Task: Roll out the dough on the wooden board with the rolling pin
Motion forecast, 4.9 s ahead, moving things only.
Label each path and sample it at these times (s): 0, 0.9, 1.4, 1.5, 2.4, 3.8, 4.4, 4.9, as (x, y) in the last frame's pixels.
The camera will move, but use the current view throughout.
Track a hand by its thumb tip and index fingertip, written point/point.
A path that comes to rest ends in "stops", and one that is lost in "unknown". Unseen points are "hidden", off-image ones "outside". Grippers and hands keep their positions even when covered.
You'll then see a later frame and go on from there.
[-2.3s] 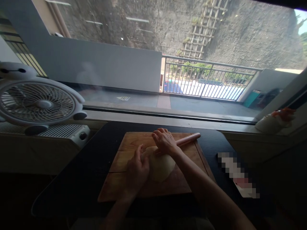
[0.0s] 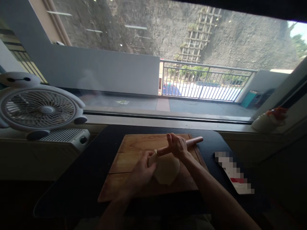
wooden rolling pin with red label: (180, 146) (173, 145) (173, 144) (172, 144) (171, 142) (176, 143) (180, 150) (179, 149)
flat piece of pale dough: (165, 167) (157, 171) (157, 170) (157, 169) (157, 170) (159, 166) (157, 168) (157, 168)
left hand: (156, 160)/(156, 154) (150, 155)/(146, 146) (149, 155)/(147, 146) (149, 154)/(146, 146) (147, 157)/(142, 148) (149, 155)/(146, 146) stops
right hand: (169, 135)/(169, 141) (151, 142)/(153, 143) (152, 142)/(153, 144) (150, 143)/(151, 144) (152, 136)/(151, 139) (150, 138)/(152, 134) (154, 147)/(156, 145) (153, 147)/(155, 144)

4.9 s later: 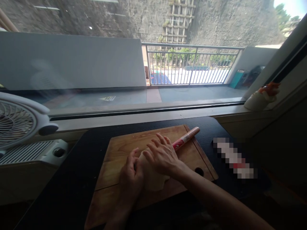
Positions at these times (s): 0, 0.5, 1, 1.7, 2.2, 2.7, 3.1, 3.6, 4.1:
wooden rolling pin with red label: (176, 146) (174, 144) (177, 141) (168, 146) (168, 147) (169, 148) (163, 145) (163, 144) (162, 142)
flat piece of pale dough: (153, 173) (154, 172) (160, 170) (155, 179) (155, 180) (154, 180) (154, 178) (154, 177) (155, 176)
left hand: (141, 160)/(138, 149) (141, 159)/(138, 149) (148, 173)/(146, 170) (138, 167)/(138, 156) (137, 166)/(137, 156) (137, 166)/(136, 156) (136, 166)/(134, 154) stops
right hand: (145, 150)/(147, 146) (143, 148)/(146, 143) (161, 135)/(162, 139) (145, 148)/(145, 145) (144, 156)/(145, 155) (142, 155)/(142, 152) (134, 145)/(137, 139) (133, 144)/(135, 139) (132, 144)/(134, 139)

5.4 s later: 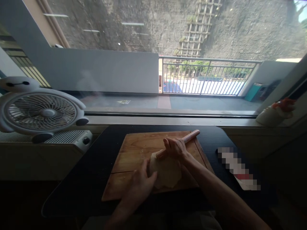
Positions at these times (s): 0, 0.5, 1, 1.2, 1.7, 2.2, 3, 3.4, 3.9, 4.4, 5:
wooden rolling pin with red label: (178, 144) (174, 143) (172, 141) (175, 146) (176, 149) (177, 148) (177, 140) (191, 145) (182, 141) (184, 142) (178, 149)
flat piece of pale dough: (166, 169) (161, 169) (160, 170) (161, 171) (159, 174) (159, 174) (161, 170) (168, 171) (158, 168) (158, 169) (157, 171)
left hand: (157, 169)/(155, 160) (147, 158)/(146, 148) (149, 161)/(146, 147) (149, 161)/(146, 148) (149, 160)/(146, 148) (150, 160)/(146, 147) (147, 160)/(143, 150) (157, 159)/(158, 158) (150, 158)/(149, 147) (149, 158)/(147, 147) (148, 160)/(146, 148)
right hand: (166, 139)/(169, 145) (153, 136)/(154, 138) (149, 135)/(151, 133) (150, 145)/(151, 140) (152, 150)/(152, 146) (152, 149)/(152, 144) (151, 133)/(154, 134) (173, 133)/(174, 141) (161, 133)/(161, 141) (167, 144)/(170, 151) (153, 146)/(152, 145)

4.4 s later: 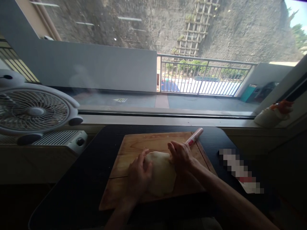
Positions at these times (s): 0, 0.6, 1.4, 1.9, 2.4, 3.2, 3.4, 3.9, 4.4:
wooden rolling pin with red label: (188, 144) (182, 152) (177, 147) (177, 148) (179, 150) (189, 149) (188, 155) (183, 154) (184, 156)
left hand: (151, 161)/(148, 150) (150, 163)/(148, 150) (150, 163)/(148, 150) (150, 163)/(147, 150) (150, 163)/(148, 150) (152, 170)/(156, 156) (147, 162)/(146, 151) (147, 166)/(145, 151) (146, 166)/(144, 151)
right hand: (170, 146)/(173, 153) (156, 148)/(153, 148) (150, 143)/(150, 140) (150, 145)/(150, 142) (153, 148)/(152, 142) (172, 143)/(173, 150) (162, 149)/(166, 155) (157, 153)/(156, 146) (157, 159)/(156, 151)

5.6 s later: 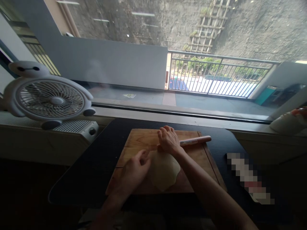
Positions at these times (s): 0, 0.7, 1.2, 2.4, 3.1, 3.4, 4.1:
wooden rolling pin with red label: (184, 142) (177, 139) (165, 134) (168, 135) (196, 150) (194, 148) (197, 149)
flat piece of pale dough: (163, 169) (161, 162) (160, 164) (162, 163) (162, 163) (162, 163) (160, 160)
left hand: (150, 159)/(148, 152) (154, 154)/(152, 146) (152, 153)/(150, 144) (150, 152)/(151, 144) (150, 153)/(150, 144) (151, 154)/(151, 144) (157, 150)/(161, 143)
right hand: (161, 132)/(161, 131) (169, 123)/(165, 127) (147, 137)/(146, 137) (162, 133)/(162, 139) (165, 139)/(166, 136) (164, 135)/(164, 133) (172, 139)/(173, 147)

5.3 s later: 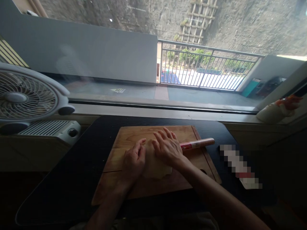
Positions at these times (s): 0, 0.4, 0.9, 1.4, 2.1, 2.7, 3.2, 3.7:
left hand: (144, 149)/(146, 140) (143, 149)/(146, 140) (144, 148)/(146, 141) (144, 148)/(146, 140) (149, 155)/(149, 151) (144, 154)/(143, 142) stops
right hand: (154, 141)/(154, 133) (153, 148)/(153, 139) (152, 148)/(151, 139) (154, 153)/(152, 141) (163, 144)/(164, 148) (149, 143)/(149, 136) (156, 151)/(154, 143) (156, 154)/(154, 144)

